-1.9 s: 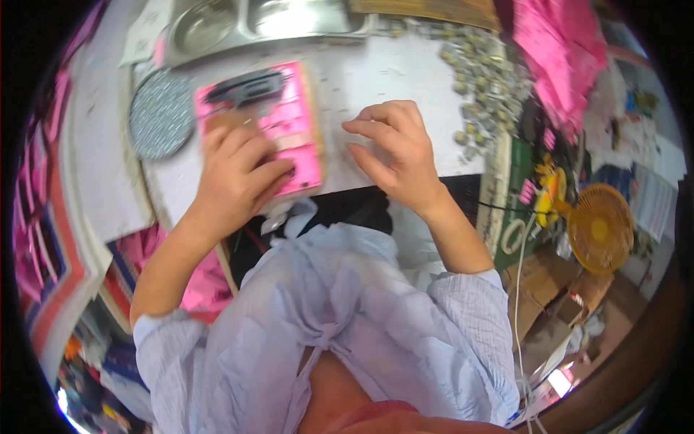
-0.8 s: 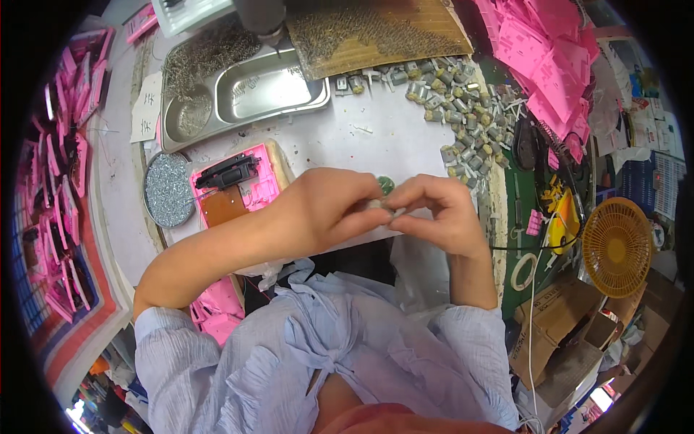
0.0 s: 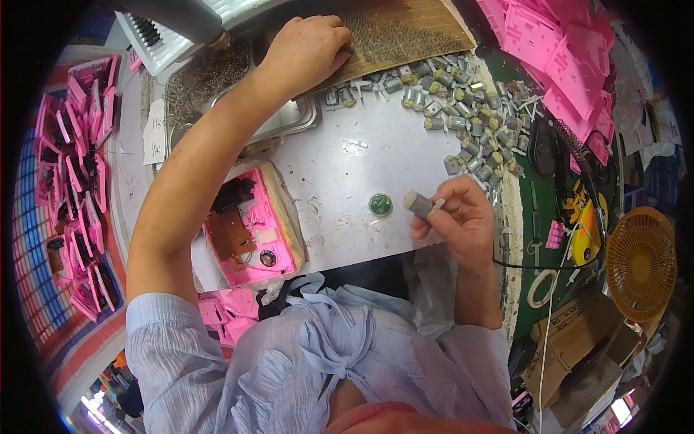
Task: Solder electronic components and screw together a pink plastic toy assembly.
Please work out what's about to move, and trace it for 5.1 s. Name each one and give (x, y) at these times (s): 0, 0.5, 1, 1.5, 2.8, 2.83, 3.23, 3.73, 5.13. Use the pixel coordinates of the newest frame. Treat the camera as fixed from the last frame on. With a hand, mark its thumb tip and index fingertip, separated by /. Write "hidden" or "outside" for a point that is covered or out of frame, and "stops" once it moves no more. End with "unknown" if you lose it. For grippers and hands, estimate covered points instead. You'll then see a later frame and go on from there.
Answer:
small silver motor: (419, 204) (405, 175) (398, 194) (387, 200) (295, 277) (293, 278) (280, 277) (283, 268) (286, 271)
left hand: (343, 52)/(342, 45) (343, 44)/(332, 39) (267, 247)/(267, 240) (292, 286)/(291, 274) (283, 286)/(271, 279) (281, 286)/(269, 280) (275, 280)/(264, 275) (275, 274)/(263, 268) (279, 275)/(268, 270)
right hand: (428, 212)/(434, 198) (414, 172)/(421, 166) (410, 204)/(394, 177) (397, 206)/(383, 188) (293, 287)/(281, 260) (292, 288)/(278, 262) (295, 286)/(275, 279) (295, 274)/(276, 271) (308, 282)/(282, 276)

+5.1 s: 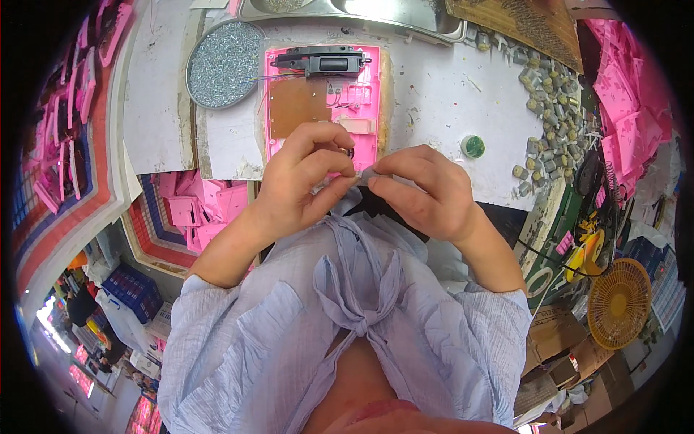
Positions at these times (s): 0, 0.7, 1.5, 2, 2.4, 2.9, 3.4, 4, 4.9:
small silver motor: (367, 176) (416, 125) (366, 96) stops
black soldering iron: hidden hidden hidden hidden hidden hidden (610, 211) (591, 221) (447, 171)
thin blue and yellow wires: hidden hidden (302, 87) (295, 91) (326, 87) (363, 93) (347, 88) hidden hidden
left hand: (349, 178)/(348, 167) (351, 124)/(356, 111) (282, 105)/(280, 97) (292, 113)/(284, 102) (308, 109)/(316, 78) (343, 94)/(348, 88) (334, 86)/(337, 78) (349, 112)/(353, 102) (348, 109)/(347, 101)
right hand: (387, 196)/(374, 178) (415, 140)/(423, 123) (374, 107)/(377, 87) (314, 94)/(305, 81) (345, 95)/(344, 82) (373, 97)/(368, 82) (609, 234)/(605, 228) (590, 249)/(598, 224) (421, 162)/(437, 144)

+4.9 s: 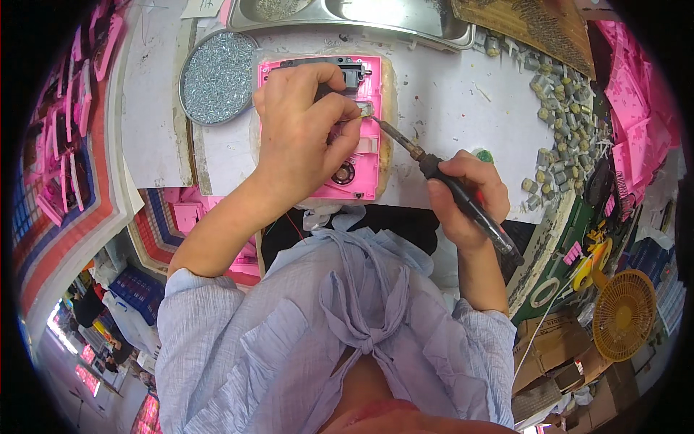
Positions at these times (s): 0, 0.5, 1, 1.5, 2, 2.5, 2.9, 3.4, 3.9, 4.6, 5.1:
black soldering iron: (453, 190) (442, 192) (449, 197) (452, 188) (439, 183) (445, 187) (455, 188) (471, 180) (474, 180) (445, 138) (369, 67)
thin red and blue wires: hidden hidden hidden hidden hidden hidden hidden (278, 101) (295, 87) (299, 86) (311, 80)
left hand: (348, 124)/(347, 117) (351, 124)/(350, 114) (348, 123)/(347, 115) (353, 111)/(351, 105) (353, 112)/(352, 104) (356, 110)/(353, 104) (357, 111)/(352, 104) (269, 124)/(254, 109) (273, 100)/(270, 93) (295, 88)/(295, 81) (307, 91)/(308, 91)
right hand: (426, 181)/(443, 163) (419, 181)/(435, 166) (424, 186)/(442, 174) (428, 174)/(445, 160) (412, 168)/(427, 156) (422, 174)/(437, 163) (429, 175)/(447, 165) (443, 166)/(467, 156) (444, 167)/(472, 157) (406, 136)/(430, 92) (325, 85)/(329, 26)

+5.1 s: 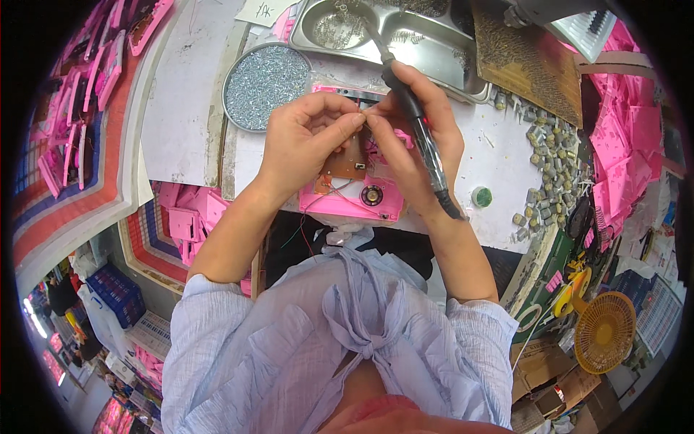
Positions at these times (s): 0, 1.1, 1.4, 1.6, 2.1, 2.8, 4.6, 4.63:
black soldering iron: (410, 109) (430, 196) (426, 193) (425, 195) (427, 196) (431, 194) (475, 208) (476, 209)
left hand: (355, 119)/(353, 119) (353, 127)/(345, 121) (352, 125)/(345, 121) (351, 126)/(345, 121) (354, 128)/(345, 121) (357, 127)/(348, 120) (366, 172)/(370, 154) (369, 176)/(374, 160)
right hand: (374, 117)/(392, 70) (410, 185)/(421, 170) (406, 182)/(414, 168) (404, 185)/(412, 171) (408, 186)/(412, 175) (412, 180)/(415, 169) (457, 200)/(471, 187) (459, 200)/(472, 187)

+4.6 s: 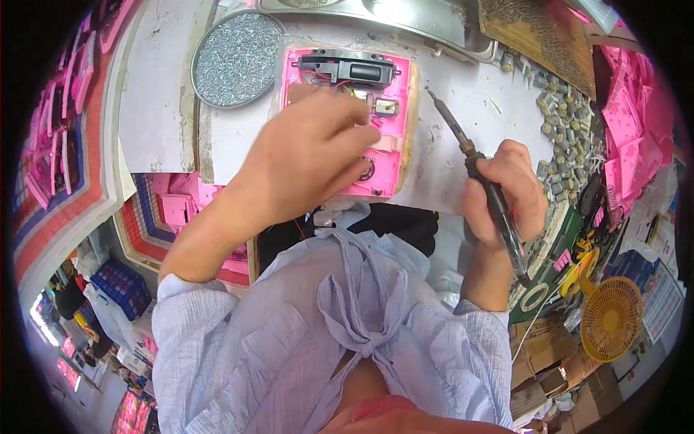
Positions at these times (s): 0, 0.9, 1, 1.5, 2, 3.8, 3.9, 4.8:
black soldering iron: (486, 186) (461, 203) (458, 201) (466, 190) (470, 201) (604, 280) (606, 274) hidden
brown circuit board: (300, 94) (300, 94) (300, 94) (300, 94) (300, 94) (324, 102) stops
left hand: (358, 147)/(363, 129) (351, 153)/(357, 141) (350, 153)/(356, 143) (350, 153)/(353, 141) (351, 153)/(354, 144) (319, 160)/(348, 141) (319, 159)/(348, 140) (329, 170)/(358, 147)
right hand: (465, 174)/(482, 159) (432, 201)/(432, 181) (429, 200)/(429, 181) (437, 184)/(435, 165) (444, 200)/(447, 175) (611, 276)/(612, 273) (612, 273)/(614, 271) (405, 165)/(402, 146)

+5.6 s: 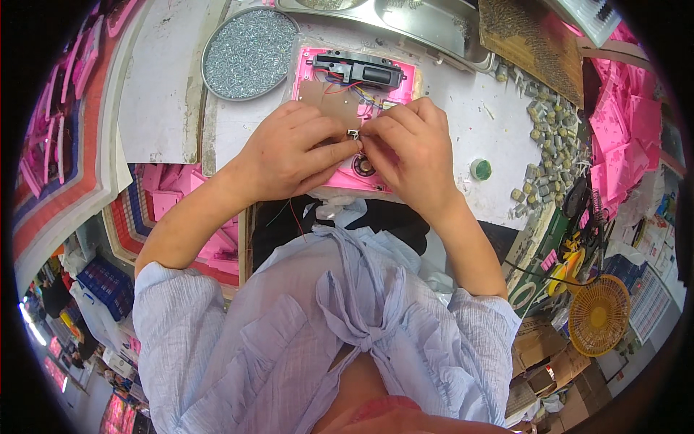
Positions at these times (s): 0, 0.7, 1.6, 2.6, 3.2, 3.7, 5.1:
brown circuit board: (329, 105) (331, 105) (329, 105) hidden hidden hidden (320, 128)
left hand: (332, 164)/(354, 148) (333, 158)/(357, 144) (330, 162)/(357, 144) (364, 126)/(388, 109) (369, 129)/(386, 110) (376, 127)/(382, 112) (382, 95)/(386, 85)
right hand: (370, 143)/(365, 126) (387, 146)/(388, 134) (374, 159)/(367, 137) (412, 112)/(423, 119) (416, 112)/(419, 116) (412, 111)/(418, 114) (647, 151)/(646, 148)

